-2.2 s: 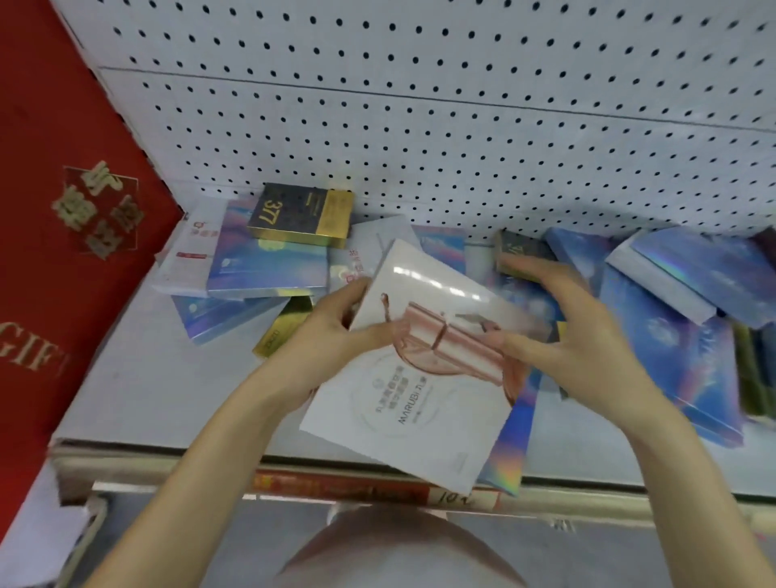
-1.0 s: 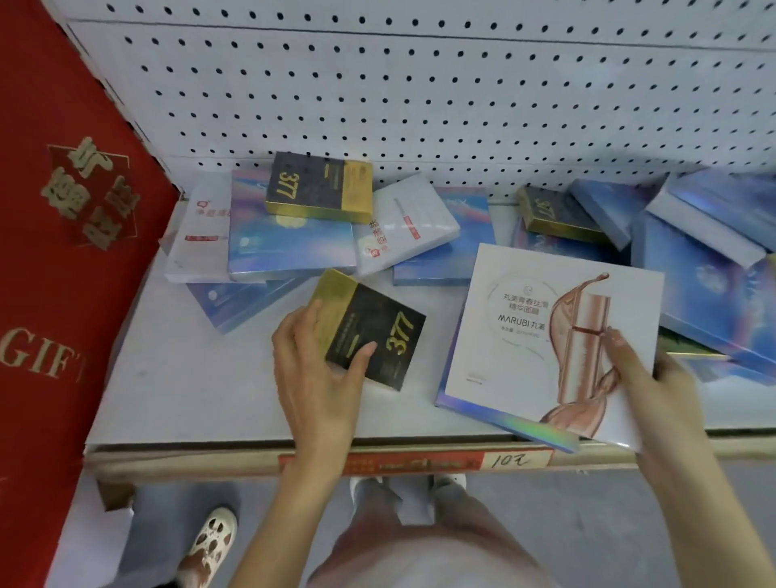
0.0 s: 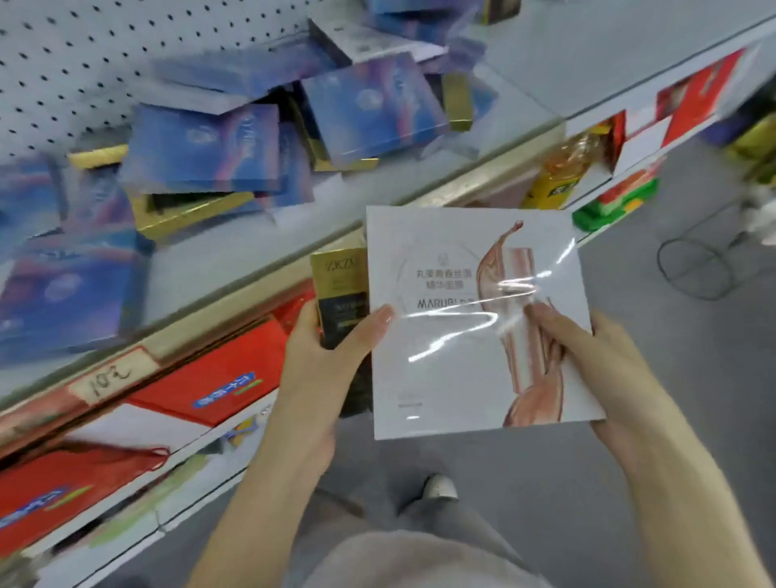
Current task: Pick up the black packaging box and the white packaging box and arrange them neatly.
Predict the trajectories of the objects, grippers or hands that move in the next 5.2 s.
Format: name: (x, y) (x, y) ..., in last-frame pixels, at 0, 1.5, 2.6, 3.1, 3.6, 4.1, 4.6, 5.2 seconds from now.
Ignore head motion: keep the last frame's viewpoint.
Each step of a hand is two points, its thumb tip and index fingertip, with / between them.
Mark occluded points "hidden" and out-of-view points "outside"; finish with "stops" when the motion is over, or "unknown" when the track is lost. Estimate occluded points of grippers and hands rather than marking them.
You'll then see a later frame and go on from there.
white Marubi box with rose-gold bottle picture: (481, 321) outside outside outside outside stops
black and gold 377 box: (343, 315) outside outside outside outside outside outside outside
left hand: (412, 320)/(374, 291) outside outside outside outside outside outside outside
right hand: (526, 309)/(522, 307) outside outside outside outside outside outside outside

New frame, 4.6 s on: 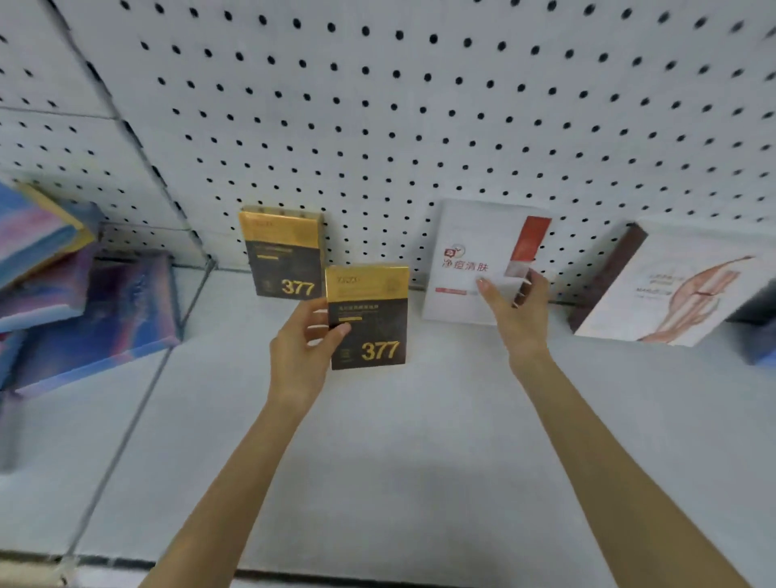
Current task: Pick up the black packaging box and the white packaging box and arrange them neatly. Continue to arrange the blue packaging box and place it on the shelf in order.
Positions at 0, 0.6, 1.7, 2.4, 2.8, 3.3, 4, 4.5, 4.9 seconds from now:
black and gold 377 box: (367, 316) (401, 269) stops
white box with red corner: (483, 263) (523, 273) (511, 279) stops
left hand: (341, 320)/(334, 300) (379, 276)/(374, 253) outside outside outside outside outside outside outside
right hand: (480, 279)/(510, 268) (520, 290)/(532, 283) outside outside outside outside outside outside outside

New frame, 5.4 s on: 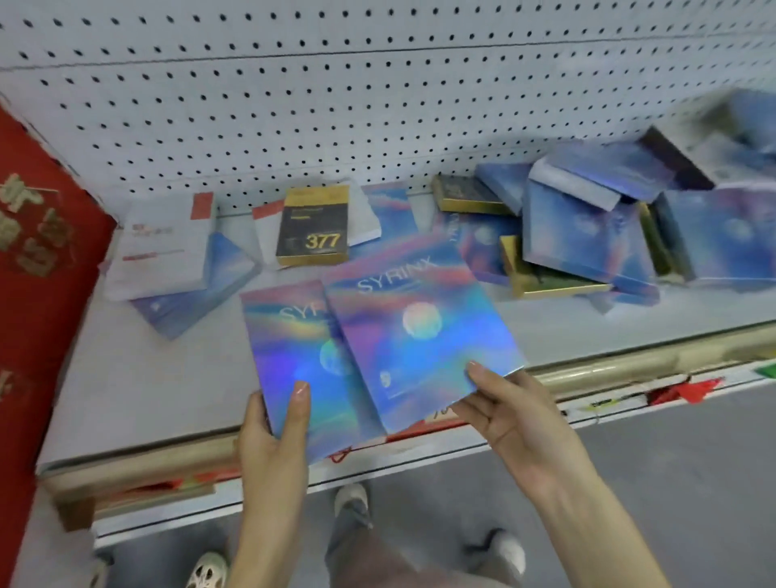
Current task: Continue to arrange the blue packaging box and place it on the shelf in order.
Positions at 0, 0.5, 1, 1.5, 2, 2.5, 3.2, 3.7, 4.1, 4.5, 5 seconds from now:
blue holographic Syrinx box: (309, 367) outside outside outside outside outside outside outside outside outside hidden
blue holographic Syrinx box: (422, 327) outside outside outside outside outside outside outside outside outside hidden
left hand: (299, 390)/(301, 381) outside/(765, 397) outside outside outside outside outside outside outside outside outside
right hand: (468, 373)/(460, 346) outside outside outside outside outside outside outside outside outside outside

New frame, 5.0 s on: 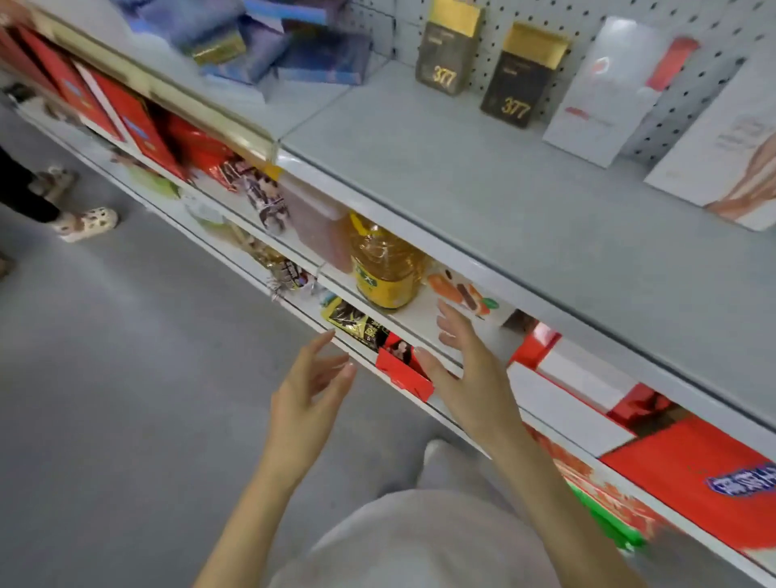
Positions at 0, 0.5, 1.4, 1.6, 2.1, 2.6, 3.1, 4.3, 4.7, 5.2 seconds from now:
blue holographic Syrinx box: hidden hidden outside outside outside outside outside (34, 38) (85, 86) (282, 122)
black and gold 377 box: hidden hidden outside outside outside outside outside (39, 68) outside (291, 131)
left hand: (352, 365)/(343, 329) (153, 236)/(148, 213) outside (9, 7)/outside outside outside outside outside/(28, 27) (41, 33)/(58, 52) (261, 86)/(263, 106)
right hand: (415, 348)/(435, 296) (204, 212)/(206, 189) (12, 8)/outside outside outside outside outside (14, 62)/(13, 59) outside (241, 138)/(278, 120)

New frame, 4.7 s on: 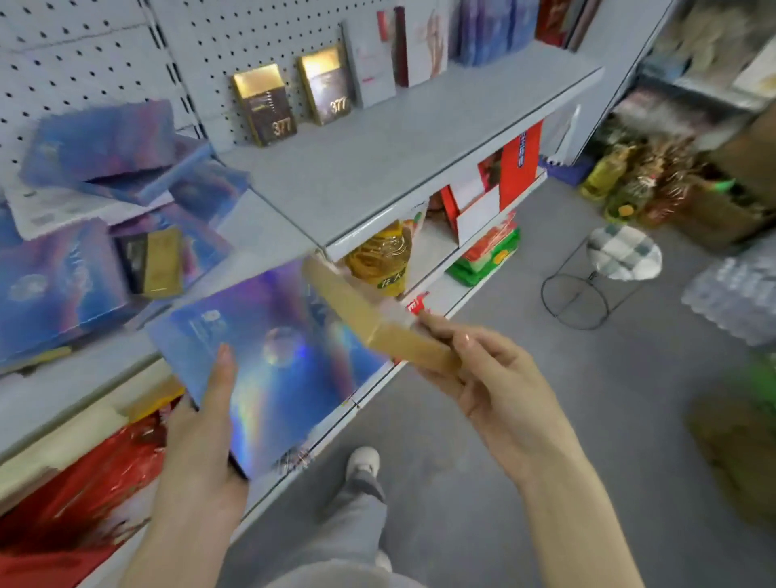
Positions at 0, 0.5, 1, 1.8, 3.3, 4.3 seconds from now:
blue holographic Syrinx box: (269, 358) (376, 190) (352, 165) (261, 185) (458, 80) (484, 39)
black and gold 377 box: (378, 318) (442, 143) (409, 122) (262, 126) hidden hidden
left hand: (223, 349)/(248, 346) (376, 167)/(383, 181) (343, 141)/(346, 160) (263, 179)/(252, 186) (468, 61)/(459, 63) (483, 50)/(474, 56)
right hand: (451, 343)/(428, 335) (456, 171)/(479, 126) (427, 124)/(419, 125) (285, 123)/(279, 113) (489, 63)/(483, 59) (500, 4)/outside

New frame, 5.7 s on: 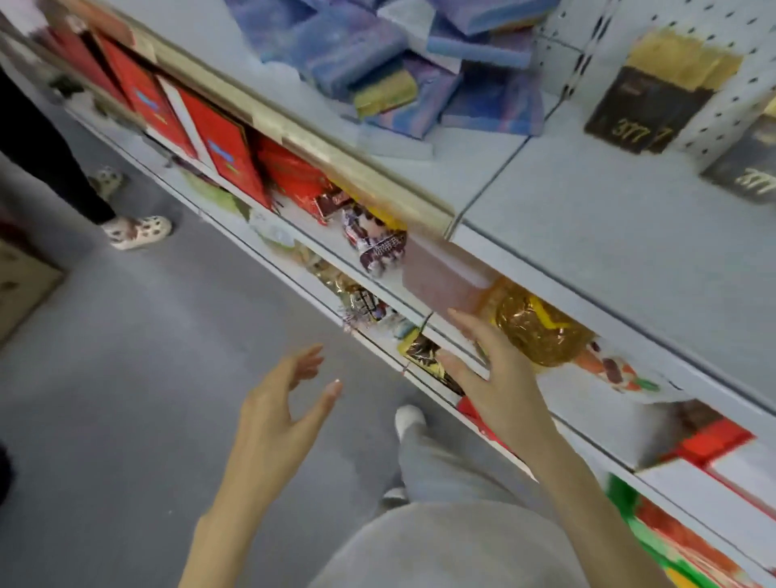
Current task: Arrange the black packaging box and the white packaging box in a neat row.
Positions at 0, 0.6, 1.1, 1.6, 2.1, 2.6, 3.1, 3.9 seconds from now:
black and gold 377 box: hidden outside outside outside outside outside outside (115, 76)
white box with red corner: hidden outside outside outside outside outside outside (202, 93)
left hand: (341, 387)/(331, 348) (120, 136)/(108, 112) (7, 34)/(2, 9) outside outside outside outside (86, 73)/(128, 68)
right hand: (437, 351)/(442, 307) (175, 115)/(172, 82) (99, 27)/outside outside outside outside outside (82, 107)/(111, 115)

